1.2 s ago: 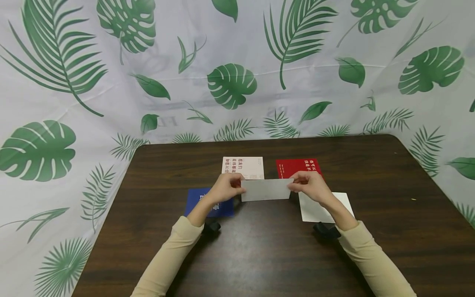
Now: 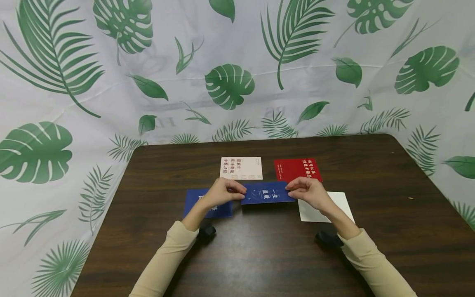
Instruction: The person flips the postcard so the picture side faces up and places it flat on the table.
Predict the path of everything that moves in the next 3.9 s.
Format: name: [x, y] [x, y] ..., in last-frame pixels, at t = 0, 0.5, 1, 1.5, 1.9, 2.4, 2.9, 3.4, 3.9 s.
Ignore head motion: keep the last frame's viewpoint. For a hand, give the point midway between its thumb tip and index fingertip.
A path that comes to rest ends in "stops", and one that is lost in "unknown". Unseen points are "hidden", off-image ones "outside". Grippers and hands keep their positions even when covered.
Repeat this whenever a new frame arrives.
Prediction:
left hand: [248, 195] [248, 200] [249, 200] [250, 199] [250, 198] [256, 194] [271, 195] [289, 193] [303, 196]
right hand: [290, 190] [288, 197] [287, 200] [287, 201] [287, 200] [290, 194] [301, 189] [313, 187] [324, 188]

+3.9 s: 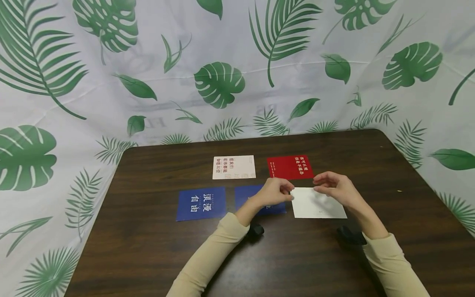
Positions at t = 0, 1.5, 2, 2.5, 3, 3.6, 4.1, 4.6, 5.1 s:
postcard with red front and white back: [318, 203] [318, 203] [318, 203] [318, 202] [318, 192] [321, 188] [322, 195] [321, 198] [320, 198]
left hand: [295, 194] [298, 194] [299, 195] [299, 194] [299, 190] [301, 186] [300, 192] stops
right hand: [316, 185] [331, 192] [331, 194] [337, 195] [343, 182] [347, 182] [341, 191] [338, 194] [337, 196]

